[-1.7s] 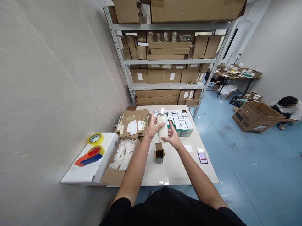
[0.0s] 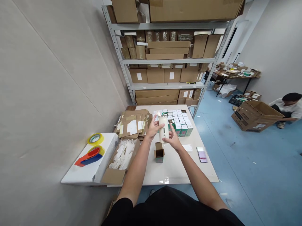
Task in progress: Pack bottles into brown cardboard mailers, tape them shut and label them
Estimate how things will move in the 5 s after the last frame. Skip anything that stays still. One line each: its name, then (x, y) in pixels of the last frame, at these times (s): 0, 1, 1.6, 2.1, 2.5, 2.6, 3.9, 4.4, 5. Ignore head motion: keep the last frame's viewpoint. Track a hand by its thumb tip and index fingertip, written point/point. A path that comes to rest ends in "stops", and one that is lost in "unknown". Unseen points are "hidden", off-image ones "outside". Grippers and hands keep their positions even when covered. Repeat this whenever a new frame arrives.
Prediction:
cream bottle with metallic lid: (164, 129) (162, 129) (159, 130) (159, 131) (160, 131) (160, 132) (158, 148) (160, 153) (160, 154)
left hand: (164, 124)/(156, 114) (162, 125)/(153, 114) (161, 126)/(152, 115) (161, 126)/(153, 116) (162, 128)/(153, 116) (162, 128)/(153, 117) (160, 145)/(159, 140) (162, 154)/(161, 149) (160, 153)/(160, 154)
right hand: (163, 139)/(170, 123) (161, 139)/(169, 124) (159, 140)/(169, 124) (159, 139)/(168, 124) (159, 141)/(168, 125) (159, 141)/(168, 125) (163, 152)/(165, 153) (164, 153)/(166, 155) (165, 153)/(166, 155)

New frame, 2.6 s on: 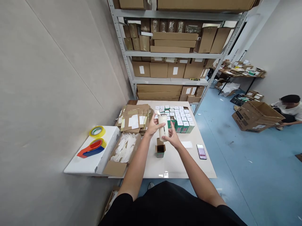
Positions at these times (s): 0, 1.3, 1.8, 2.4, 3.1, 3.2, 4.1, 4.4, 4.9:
cream bottle with metallic lid: (163, 127) (160, 143) (161, 148) (161, 149) (161, 149) (161, 149) hidden hidden hidden
left hand: (165, 124)/(156, 112) (162, 141)/(161, 135) (163, 149)/(162, 144) (160, 148)/(161, 149) (160, 148)/(159, 146) (161, 148)/(160, 148) (159, 153)/(161, 149) stops
right hand: (162, 136)/(171, 121) (164, 147)/(165, 148) (164, 148)/(167, 150) (166, 148)/(167, 150) (164, 150)/(165, 149) (164, 150)/(164, 149) (165, 152)/(165, 148) (164, 152)/(163, 150) (164, 152)/(164, 152)

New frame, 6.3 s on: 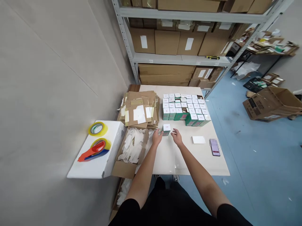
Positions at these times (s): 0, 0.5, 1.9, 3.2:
orange and blue tape dispenser: (96, 149) (96, 149) (124, 143) (211, 159)
left hand: (163, 132)/(160, 129) (143, 152)/(138, 145) (77, 172)/(80, 167) (188, 140)/(187, 137)
right hand: (172, 132)/(173, 129) (155, 139)/(154, 132) (122, 153)/(124, 146) (208, 161)/(209, 160)

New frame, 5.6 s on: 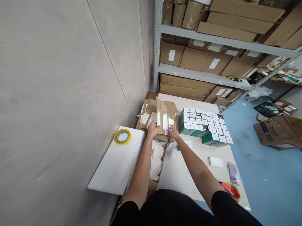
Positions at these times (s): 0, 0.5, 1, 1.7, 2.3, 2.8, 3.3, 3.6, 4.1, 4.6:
brown cardboard mailer with white labels: (165, 119) (192, 125) (214, 150) (200, 170) (196, 171) (205, 174) (199, 171) (197, 169) stops
left hand: (159, 126)/(159, 122) (183, 141)/(180, 132) (199, 156)/(196, 146) (189, 178)/(187, 174) (197, 175)/(194, 171) (196, 158)/(191, 152) (188, 162)/(182, 158) (189, 168)/(184, 164) (190, 174)/(185, 172) (188, 179)/(185, 177)
right hand: (167, 129)/(168, 124) (201, 135)/(201, 129) (236, 165)/(234, 157) (211, 175)/(212, 174) (203, 196)/(200, 179) (222, 187)/(218, 184) (214, 178)/(212, 169) (212, 172)/(210, 165) (209, 172)/(208, 170) (205, 170)/(207, 174)

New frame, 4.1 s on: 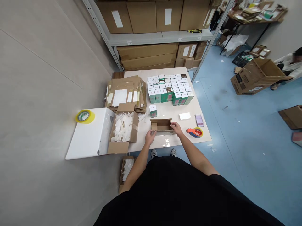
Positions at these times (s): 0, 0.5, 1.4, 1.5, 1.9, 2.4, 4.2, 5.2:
orange and blue tape dispenser: (195, 132) (195, 132) (195, 132) (195, 132) (195, 132) (194, 130) hidden (168, 128)
brown cardboard mailer with white labels: (161, 126) (161, 126) (162, 129) (162, 129) (161, 128) (167, 127) (164, 132) (162, 131)
left hand: (156, 131)/(154, 131) (155, 135)/(154, 135) (154, 132)/(149, 123) (155, 132)/(152, 124) (157, 133)/(155, 127) (162, 131)/(156, 125) (162, 126)/(163, 126) (154, 128)/(154, 130)
right hand: (170, 124)/(171, 124) (168, 125)/(172, 127) (171, 131)/(174, 128) (172, 131)/(176, 126) (172, 130)/(172, 124) (196, 131)/(195, 129) unknown

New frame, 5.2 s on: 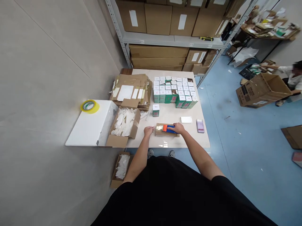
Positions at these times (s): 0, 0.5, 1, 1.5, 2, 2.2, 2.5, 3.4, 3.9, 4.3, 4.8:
orange and blue tape dispenser: (168, 129) (165, 128) (165, 128) (165, 128) (184, 129) (188, 130) (187, 129) (193, 134) (194, 137) stops
brown cardboard mailer with white labels: (162, 131) (162, 131) (162, 131) (163, 130) (168, 129) stops
left hand: (154, 127)/(154, 128) (153, 128)/(153, 130) (156, 131)/(152, 128) stops
right hand: (167, 128)/(173, 129) (164, 127)/(170, 128) (163, 127)/(170, 127) (164, 128)/(169, 127) (183, 129)/(188, 128) (187, 129)/(192, 129) (186, 129)/(191, 128) (192, 136)/(194, 135) (187, 133)/(188, 132) (180, 128)/(179, 130) (177, 128)/(178, 132)

